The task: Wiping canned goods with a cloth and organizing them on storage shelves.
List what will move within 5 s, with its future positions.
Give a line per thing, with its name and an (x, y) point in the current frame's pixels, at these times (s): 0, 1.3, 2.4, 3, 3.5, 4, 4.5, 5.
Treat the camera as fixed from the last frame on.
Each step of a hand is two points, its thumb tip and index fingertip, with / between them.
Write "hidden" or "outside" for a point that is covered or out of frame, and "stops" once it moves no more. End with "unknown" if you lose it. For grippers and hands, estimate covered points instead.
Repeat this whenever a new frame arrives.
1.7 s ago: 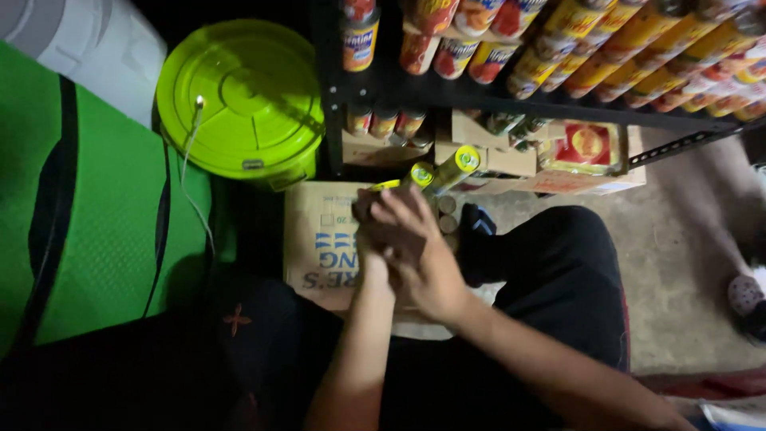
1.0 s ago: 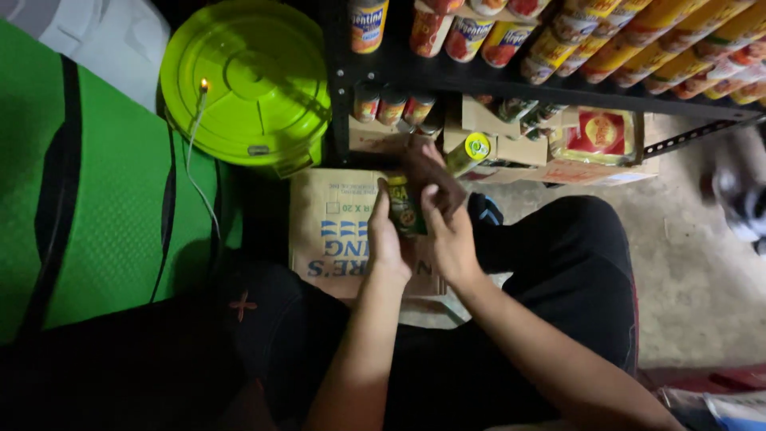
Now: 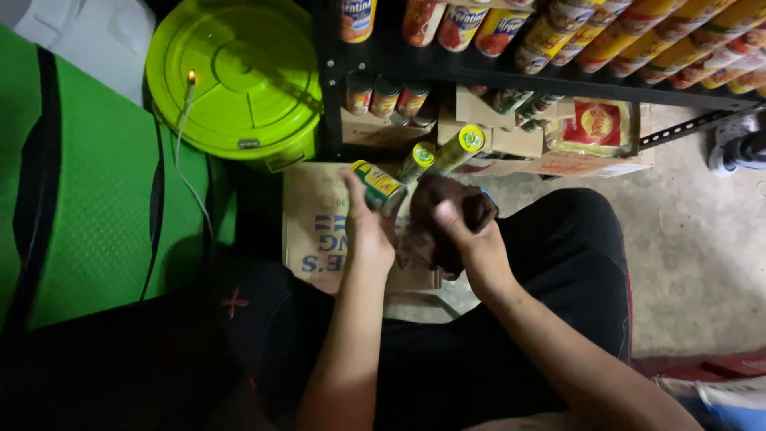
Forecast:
dark brown cloth: (445, 218) (422, 245) (441, 203) (436, 200) (485, 199) (467, 210) (464, 206) (475, 224)
green and yellow sardine can: (378, 187) (396, 192) (405, 202) (405, 203) (407, 181) (401, 199) (409, 206) (430, 222)
left hand: (345, 177)/(377, 174) (389, 188)/(394, 181) (412, 212)/(413, 172) (413, 213)/(406, 173) (427, 189)/(385, 161) (377, 190)/(404, 175) (386, 191)/(402, 183) (407, 212)/(409, 198)
right hand: (442, 211)/(441, 197) (415, 248)/(412, 238) (436, 221)/(429, 194) (421, 216)/(418, 189) (466, 180)/(470, 179) (458, 196)/(447, 194) (438, 207)/(439, 196) (445, 223)/(447, 199)

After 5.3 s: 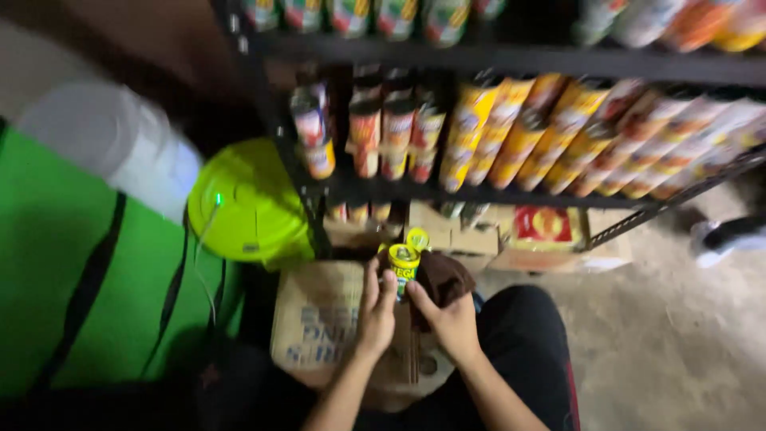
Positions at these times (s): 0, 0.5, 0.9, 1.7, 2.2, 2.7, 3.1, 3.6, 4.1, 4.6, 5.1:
dark brown cloth: (440, 280) (561, 175) (570, 75) (549, 74) (523, 210) (407, 300) (408, 315) (403, 324) (385, 340) (368, 316) (352, 301)
green and yellow sardine can: (403, 269) (483, 140) (489, 59) (492, 48) (493, 60) stops
green and yellow sardine can: (380, 252) (380, 252) (380, 252) (380, 252) (380, 252) (380, 252) (383, 276) (361, 277) (343, 326) (330, 322) (325, 325)
left hand: (388, 278)/(382, 258) (486, 150)/(480, 121) (503, 95)/(497, 35) (492, 131)/(495, 80) (413, 212)/(418, 190) (375, 289)/(364, 270) (389, 288)/(384, 267) (374, 288)/(362, 269) (351, 310)/(359, 306) (359, 309)/(369, 303) (343, 305)/(357, 295)
right hand: (412, 287)/(426, 260) (492, 187)/(540, 133) (511, 82)/(531, 43) (508, 76)/(525, 48) (491, 206)/(514, 181) (396, 295)/(400, 294) (401, 299)/(397, 304) (393, 307)/(388, 309) (378, 316)/(370, 319) (359, 321)/(362, 305) (342, 313)/(342, 283)

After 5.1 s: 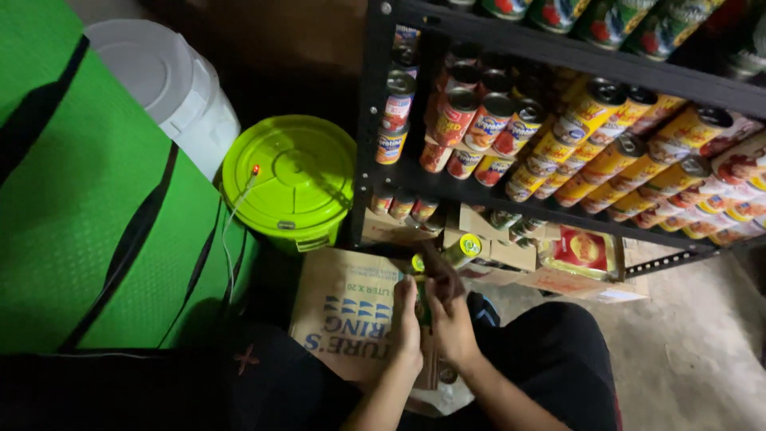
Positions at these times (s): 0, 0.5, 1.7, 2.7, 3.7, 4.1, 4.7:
dark brown cloth: (440, 278) (418, 290) (409, 297) (413, 306) (418, 301) (413, 311) (438, 322)
green and yellow sardine can: (420, 299) (411, 305) (411, 270) (404, 274) (415, 271) (406, 276) (393, 280)
left hand: (407, 284)/(416, 276) (412, 309)/(429, 293) (397, 279)/(414, 265) (397, 282)/(409, 273) (403, 285)/(425, 276) (396, 287)/(416, 281) (367, 270)/(389, 270)
right hand: (426, 290)/(430, 257) (416, 309)/(411, 268) (417, 328)/(399, 295) (422, 324)/(408, 287) (427, 318)/(415, 288) (432, 336)/(414, 297) (451, 314)/(445, 302)

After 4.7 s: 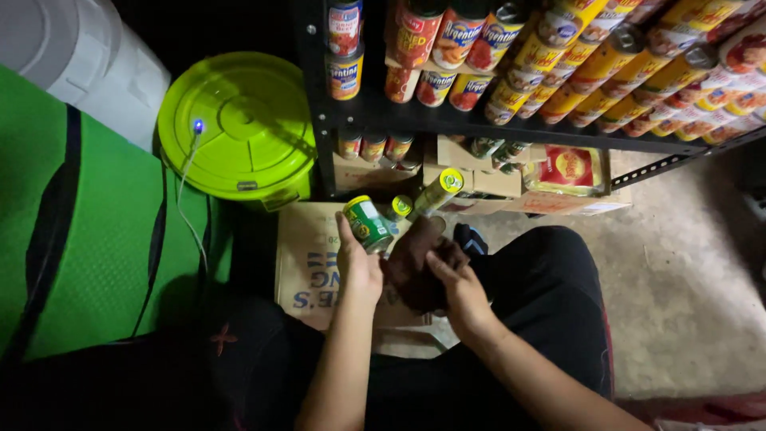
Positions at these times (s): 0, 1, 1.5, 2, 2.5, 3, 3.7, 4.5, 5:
dark brown cloth: (419, 263) (435, 246) (439, 264) (451, 261) (428, 257) (435, 257) (455, 248) (429, 256) (451, 254)
green and yellow sardine can: (367, 224) (385, 233) (389, 238) (392, 231) (399, 233) (398, 241) (410, 263) (407, 241) (389, 227)
left hand: (337, 216)/(362, 213) (385, 224)/(394, 221) (394, 229)/(399, 223) (408, 240)/(392, 211) (393, 252)/(401, 212) (399, 258)/(400, 217) (422, 283)/(417, 244) (400, 255)/(412, 222) (412, 237)/(388, 204)
right hand: (431, 254)/(425, 241) (426, 243)/(422, 226) (420, 257)/(420, 248) (436, 258)/(434, 245) (419, 261)/(409, 245) (440, 273)/(419, 247) (456, 270)/(422, 252) (424, 261)/(417, 244) (448, 228)/(442, 223)

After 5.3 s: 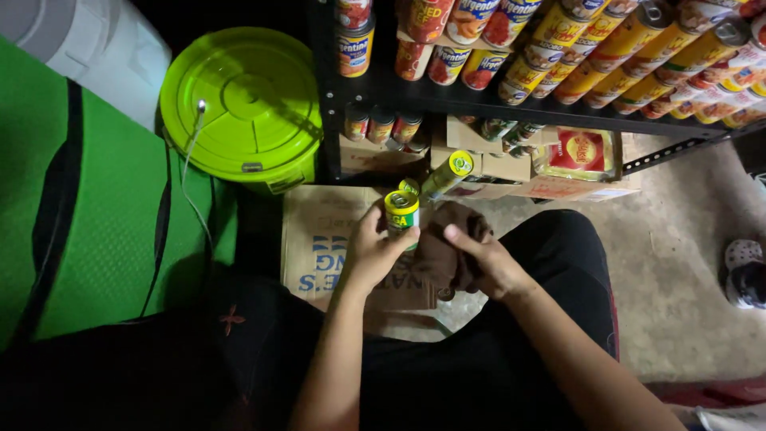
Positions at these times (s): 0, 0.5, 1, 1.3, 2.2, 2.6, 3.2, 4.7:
dark brown cloth: (450, 248) (459, 241) (471, 241) (496, 234) outside outside outside outside
green and yellow sardine can: (402, 217) (424, 219) (436, 225) (466, 213) outside outside outside outside
left hand: (416, 229)/(404, 203) (422, 235)/(402, 202) (426, 246)/(405, 209) (448, 236)/(431, 200) outside outside outside outside
right hand: (451, 228)/(447, 208) (447, 225)/(447, 201) (447, 237)/(448, 208) (469, 231)/(478, 201) outside outside outside outside

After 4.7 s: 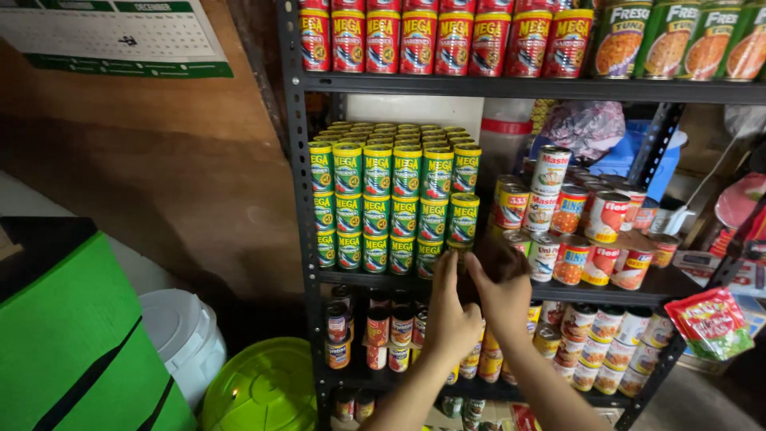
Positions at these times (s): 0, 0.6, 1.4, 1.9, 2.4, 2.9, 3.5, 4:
dark brown cloth: (496, 261) outside outside outside outside outside outside outside
left hand: (466, 303)/(450, 253) (380, 409)/(382, 385) outside outside outside outside outside outside
right hand: (469, 258)/(480, 246) (473, 420)/(481, 412) outside outside outside outside outside outside

